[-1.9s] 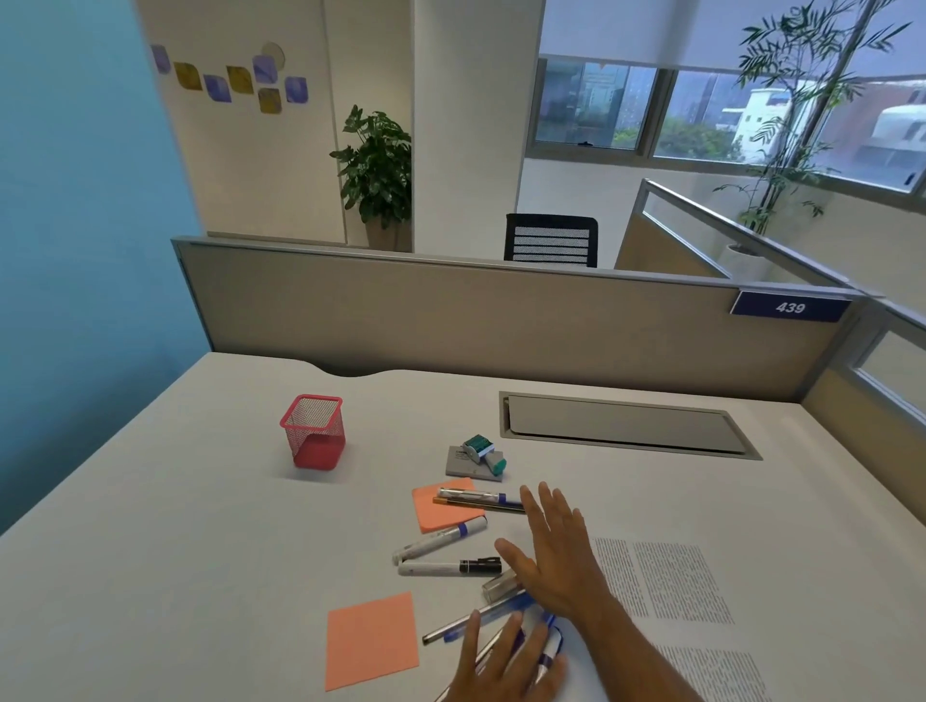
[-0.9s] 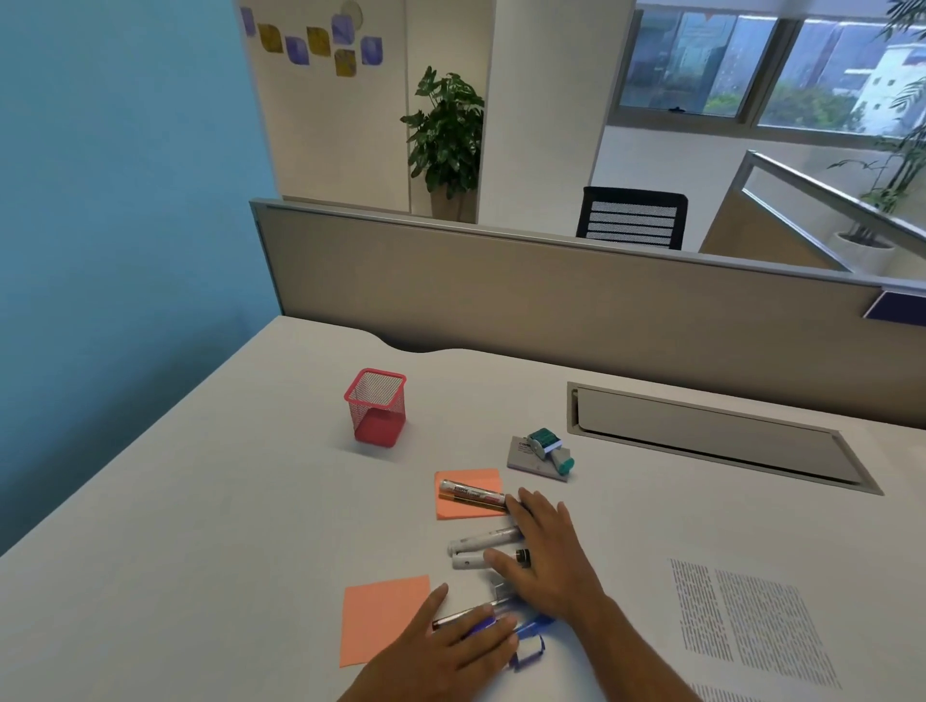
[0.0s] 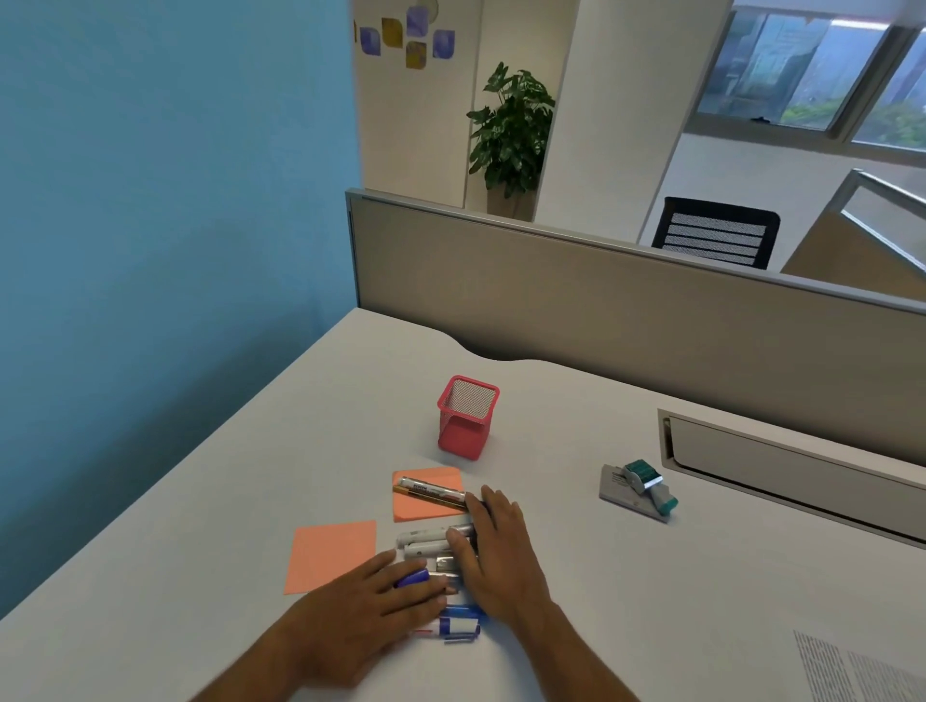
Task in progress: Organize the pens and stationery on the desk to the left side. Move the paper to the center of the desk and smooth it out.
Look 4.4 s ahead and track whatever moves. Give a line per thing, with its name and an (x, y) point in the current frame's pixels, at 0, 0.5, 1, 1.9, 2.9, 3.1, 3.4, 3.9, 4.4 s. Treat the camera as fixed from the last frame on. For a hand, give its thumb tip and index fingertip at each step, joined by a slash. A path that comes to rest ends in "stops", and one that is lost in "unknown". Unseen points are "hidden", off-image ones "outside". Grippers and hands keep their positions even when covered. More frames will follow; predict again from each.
small orange sticky note pad: (428, 494) (398, 480) stops
large orange sticky note: (331, 556) (297, 543) (295, 542) (289, 524) stops
white marker with blue cap: (433, 489) (403, 472) (406, 474) (417, 477) stops
brown pencil: (431, 498) (402, 481) (406, 482) (419, 486) stops
white marker with blue band: (435, 534) (403, 509) (406, 507) (416, 507) stops
white marker with black cap: (438, 547) (404, 520) (407, 520) (419, 520) stops
clear glue bottle with orange cap: (451, 564) (414, 538) (415, 538) (428, 534) stops
white marker with dark blue cap: (408, 580) hidden hidden (354, 582) stops
long blue and clear pen: (453, 612) (424, 584) (425, 582) (369, 583) stops
white marker with blue clip: (434, 628) (403, 594) (403, 594) (381, 601) stops
printed sheet of paper: (861, 677) (861, 677) (861, 677) (861, 677) outside outside outside (629, 660) (591, 639)
left hand: (407, 647)/(441, 601) (378, 600)/(410, 572) (379, 607)/(412, 563) (570, 616)/(544, 515) outside outside outside outside/(577, 661) (563, 701)/(565, 610)
right hand: (455, 531)/(468, 491) (417, 503)/(436, 470) (421, 507)/(442, 467) (606, 597)/(633, 533) outside outside outside outside/(743, 687) outside/(714, 697)

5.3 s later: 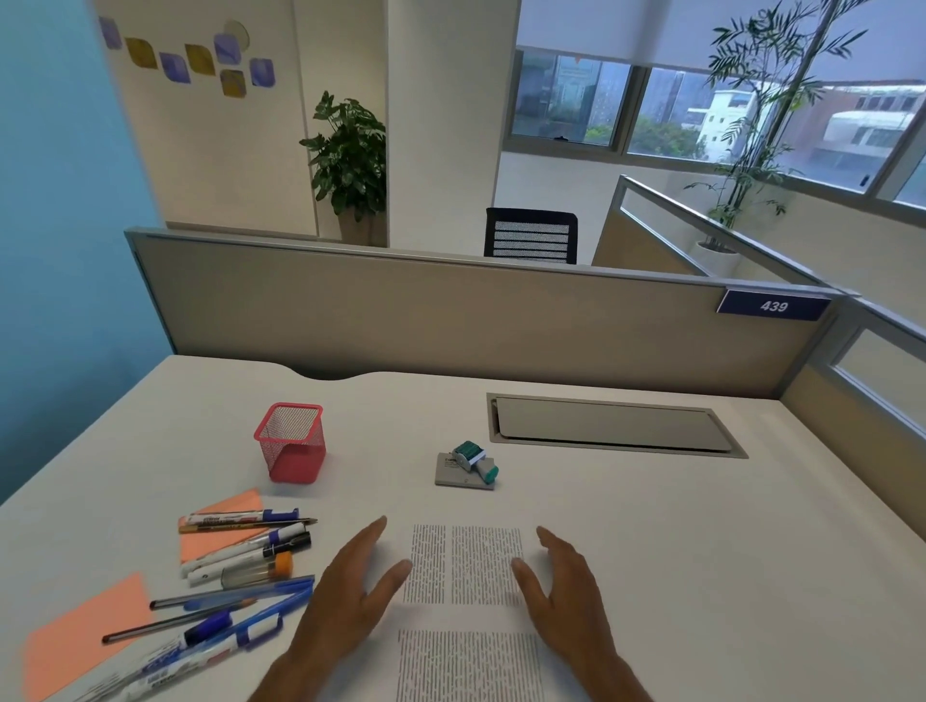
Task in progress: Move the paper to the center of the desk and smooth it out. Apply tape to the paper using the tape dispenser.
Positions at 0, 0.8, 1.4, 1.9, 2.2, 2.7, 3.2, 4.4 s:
teal and grey stamp: (476, 462) (475, 459) (499, 453) (500, 408) (498, 420) (463, 446) (459, 448) (457, 456)
left hand: (413, 556)/(390, 511) (460, 486)/(432, 460) (464, 483)/(434, 456) (468, 458)/(425, 415) (456, 473)/(429, 436) (460, 478)/(439, 451) (460, 475)/(439, 452) (452, 471)/(440, 452)
right hand: (512, 556)/(534, 524) (479, 469)/(491, 456) (499, 466)/(513, 463) (500, 419)/(510, 419) (496, 413)/(504, 407) (453, 433)/(463, 432) (449, 434)/(460, 433) (438, 456)/(454, 452)

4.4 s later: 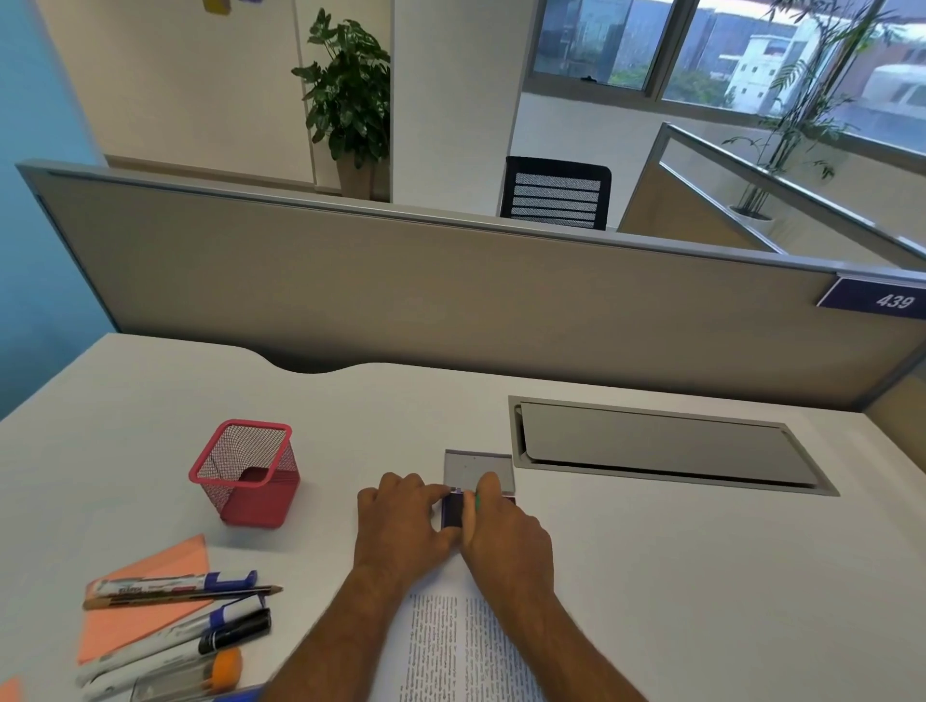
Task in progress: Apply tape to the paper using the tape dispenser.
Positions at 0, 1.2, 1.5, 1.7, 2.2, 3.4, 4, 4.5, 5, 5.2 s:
teal and grey stamp: (476, 502) (513, 507) (543, 582) (569, 656) outside outside outside outside outside outside
left hand: (467, 519)/(451, 484) (489, 608)/(445, 516) (492, 676)/(444, 603) outside/(452, 617) outside outside outside outside outside outside
right hand: (449, 502)/(471, 494) (497, 490)/(515, 476) (519, 555)/(533, 549) (540, 619)/(553, 616) outside outside outside outside outside outside

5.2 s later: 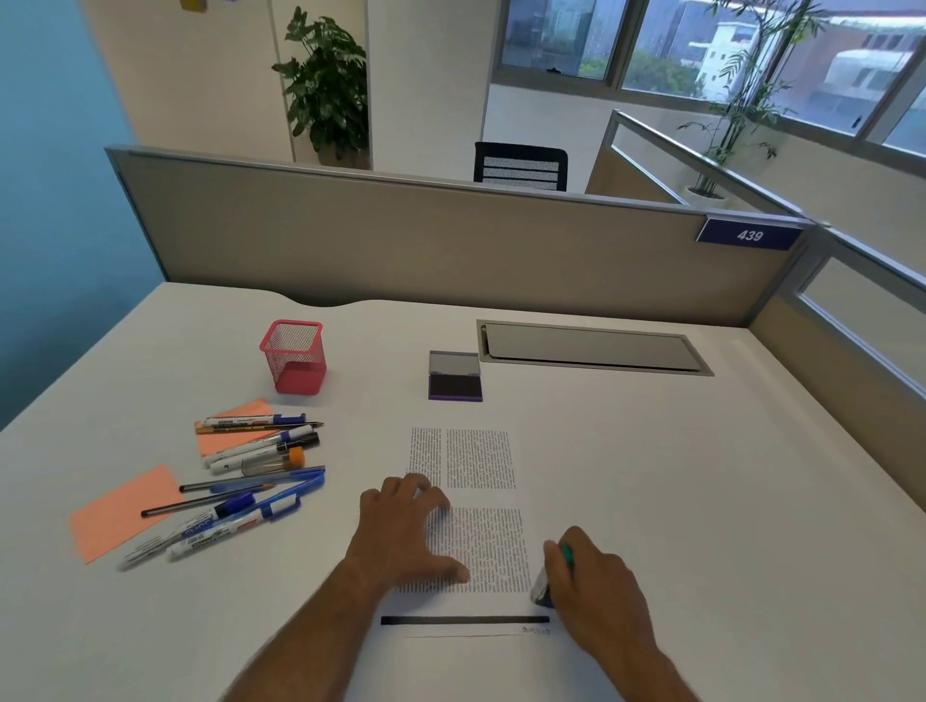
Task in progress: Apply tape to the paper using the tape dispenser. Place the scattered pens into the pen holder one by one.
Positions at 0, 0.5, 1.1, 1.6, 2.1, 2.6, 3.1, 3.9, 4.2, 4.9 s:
white marker with blue cap: (256, 420) (256, 420) (256, 420) (256, 420) (256, 420) (256, 420) (256, 420) (278, 421) (267, 421) (289, 378)
teal and grey stamp: (554, 575) (563, 449) (520, 363) (490, 344) (505, 345) (478, 366) (467, 377) stops
left hand: (473, 569)/(446, 503) (474, 501)/(446, 471) (447, 403)/(423, 384) (447, 388)/(426, 370) (444, 388)/(429, 372) (446, 384)/(427, 375) (447, 391)/(426, 378) (282, 407)/(284, 401) (274, 417)/(280, 402) (304, 383)/(296, 371)
right hand: (553, 534)/(567, 559) (561, 446)/(574, 438) (519, 367)/(520, 373) (491, 347)/(496, 354) (507, 349)/(505, 353) (481, 370)/(487, 370) (467, 385)/(482, 373) (350, 444)/(377, 398) (349, 448)/(375, 400) (320, 383)/(342, 355)

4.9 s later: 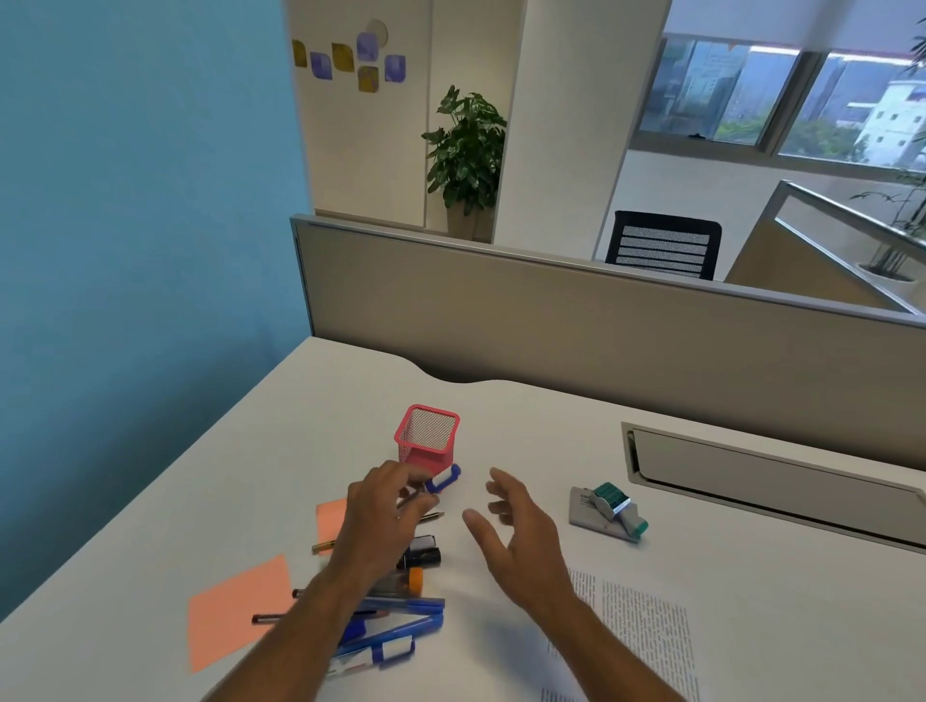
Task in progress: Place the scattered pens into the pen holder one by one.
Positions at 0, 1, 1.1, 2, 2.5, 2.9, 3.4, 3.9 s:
white marker with blue cap: (424, 489) (440, 447) (439, 448) (433, 435) stops
brown pencil: (376, 531) (393, 526) (394, 526) (442, 428) (432, 414) (435, 415) hidden hidden
white marker with blue band: (412, 544) (412, 544) (412, 544) (412, 544) (396, 545) (398, 543) (401, 490) (419, 457)
left hand: (438, 497)/(432, 480) (406, 518)/(399, 518) (406, 519)/(399, 519) (432, 503)/(416, 486) (426, 535)/(418, 524) (426, 533)/(417, 523) (424, 486)/(414, 477) (437, 467)/(419, 444)
right hand: (463, 512)/(485, 471) (438, 436)/(444, 411) (438, 442)/(444, 416) (473, 406)/(484, 392) (463, 386)/(471, 369) (454, 389)/(461, 372) (420, 459)/(431, 435) (432, 448)/(444, 424)

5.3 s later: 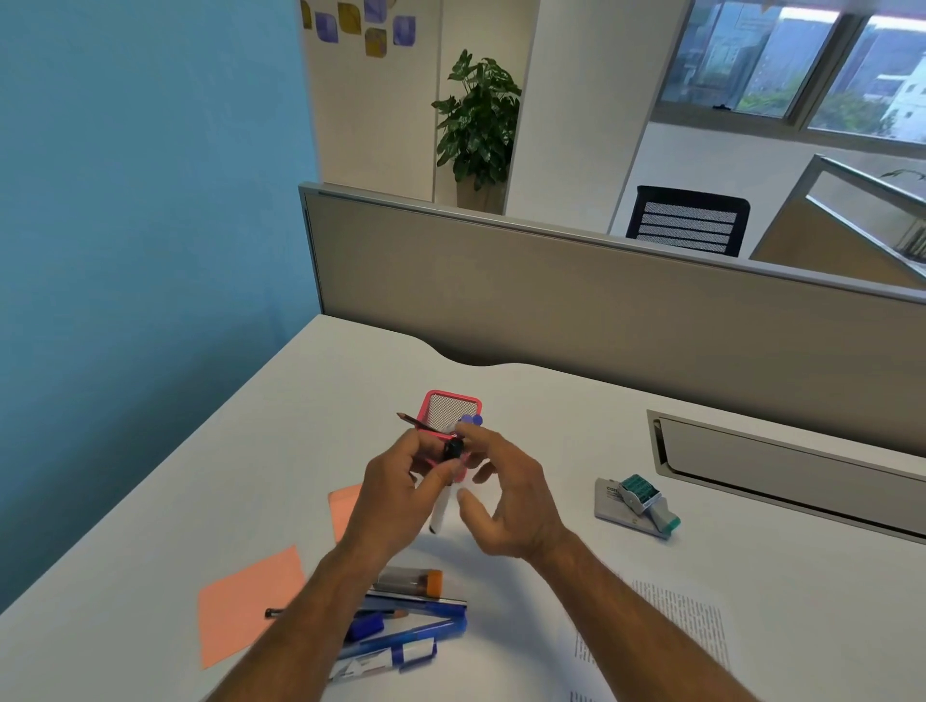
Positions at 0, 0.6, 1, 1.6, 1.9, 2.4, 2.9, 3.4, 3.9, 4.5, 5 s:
white marker with black cap: (446, 483) (471, 406) (455, 414) (452, 430) stops
clear glue bottle with orange cap: (408, 582) (408, 582) (410, 580) (434, 520) (432, 472) (448, 415) (439, 411) (435, 435) stops
clear ballpoint pen with dark tip: (391, 596) (391, 596) (391, 596) (391, 596) (391, 596) (391, 596) (407, 599) (408, 600) (424, 563) (440, 451) (447, 413)
left hand: (457, 462)/(450, 447) (446, 548)/(429, 525) (438, 572)/(428, 554) (446, 517)/(442, 509) (433, 458)/(438, 446) (429, 520)/(420, 507) (425, 610)/(419, 599) (428, 608)/(421, 597) (438, 572)/(436, 562) (446, 487)/(419, 469) (447, 606)/(436, 582)
right hand: (448, 488)/(457, 430) (471, 408)/(491, 368) (452, 415)/(458, 381) (445, 452)/(457, 419) (426, 494)/(436, 442) (440, 417)/(452, 400) (432, 409)/(443, 397) (438, 417)/(445, 409) (467, 412)/(471, 405) (464, 427)/(472, 407) (458, 407)/(460, 388)

